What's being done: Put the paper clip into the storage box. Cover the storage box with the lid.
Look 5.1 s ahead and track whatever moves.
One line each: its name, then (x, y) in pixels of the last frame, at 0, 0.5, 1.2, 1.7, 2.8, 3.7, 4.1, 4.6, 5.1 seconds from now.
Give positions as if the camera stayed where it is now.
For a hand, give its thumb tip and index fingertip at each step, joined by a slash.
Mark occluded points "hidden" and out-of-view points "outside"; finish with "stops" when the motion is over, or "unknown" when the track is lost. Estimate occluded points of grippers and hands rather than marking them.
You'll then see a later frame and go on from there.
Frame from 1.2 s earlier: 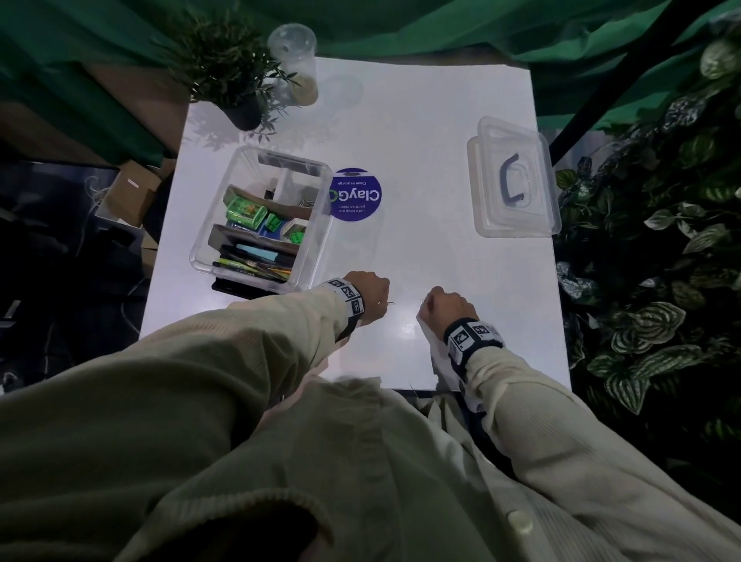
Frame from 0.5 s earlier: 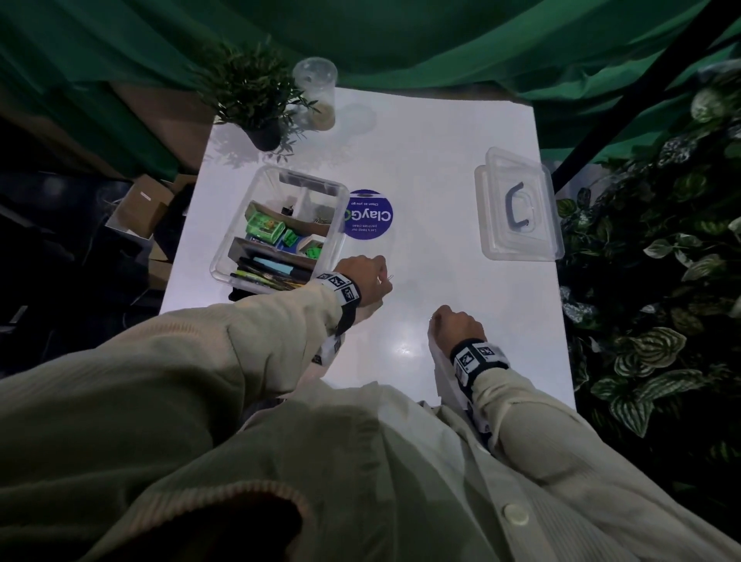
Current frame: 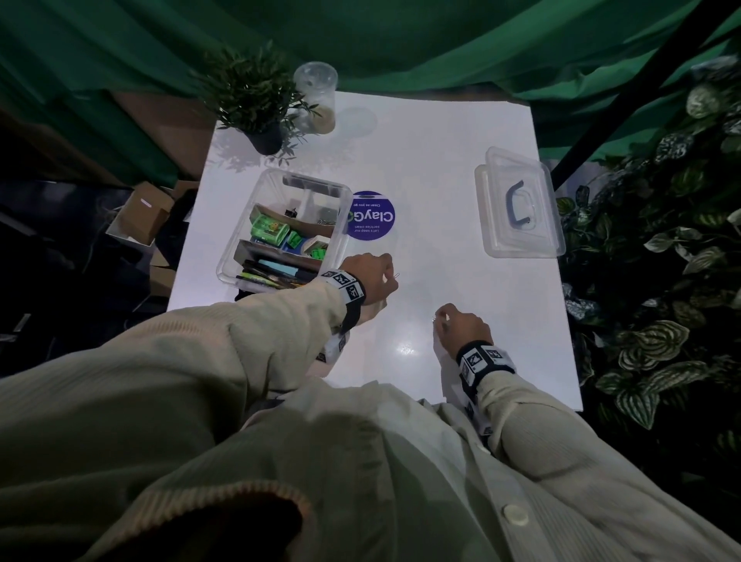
clear plastic storage box: (286, 234) (286, 234) (286, 234) (286, 234) (286, 234) (286, 234) (286, 234) (296, 239) (327, 241)
clear lid with dark handle: (523, 203) (523, 203) (523, 203) (523, 203) (523, 203) (523, 203) (523, 203) (522, 205) (495, 245)
left hand: (392, 274)/(386, 271) (314, 186)/(307, 187) (341, 198)/(347, 193) (435, 321)/(432, 315) (423, 315)/(420, 318) (302, 195)/(314, 193) (305, 194)/(317, 191) (269, 199)/(250, 185) (283, 204)/(279, 207)
right hand: (441, 319)/(443, 317) (435, 319)/(439, 319) (451, 310)/(449, 312) (473, 312)/(466, 318) (480, 316)/(462, 310) (331, 200)/(322, 195) (358, 201)/(349, 190) (478, 257)/(504, 241) (458, 281)/(472, 269)

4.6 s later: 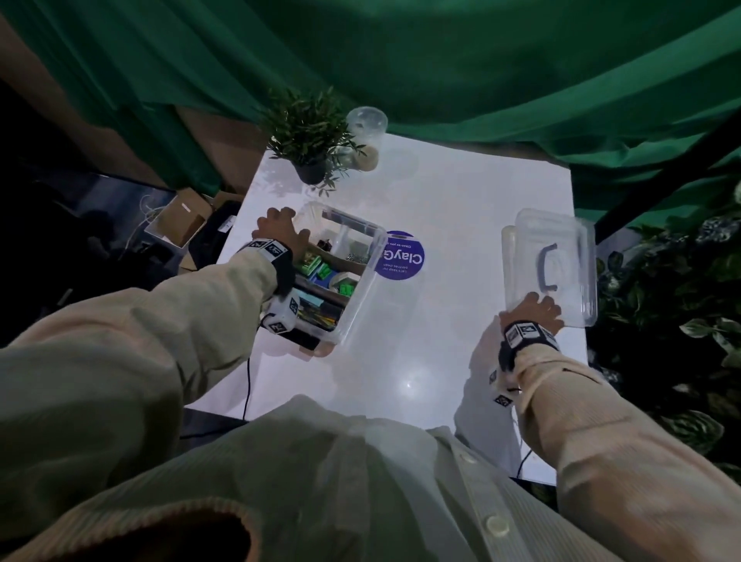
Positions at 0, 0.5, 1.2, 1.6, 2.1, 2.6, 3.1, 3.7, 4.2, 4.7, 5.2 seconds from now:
clear plastic storage box: (328, 275) (358, 281) (447, 282) (447, 287) (442, 284) (443, 284) (433, 270) (435, 271) (435, 269) (441, 266) (443, 261)
clear lid with dark handle: (553, 267) (522, 302) (567, 247) (455, 269) (449, 270) (446, 271) (429, 270) (434, 266) (435, 260) (442, 256) (444, 253)
left hand: (307, 230)/(291, 214) (320, 237)/(315, 239) (415, 235)/(408, 251) (423, 226)/(412, 253) (418, 253)/(414, 246) (420, 245)/(417, 231) (434, 223)/(437, 212) (392, 260)/(371, 273) (392, 248)/(365, 260) (385, 246)/(375, 242) (388, 233)/(385, 233)
right hand: (504, 314)/(532, 301) (480, 335)/(496, 324) (591, 278)/(623, 269) (490, 303)/(504, 295) (490, 306)/(499, 299) (507, 241)/(525, 242) (475, 265)/(478, 275) (500, 273)/(512, 256) (500, 268)/(510, 257) (497, 268)/(506, 267) (499, 272)/(513, 269)

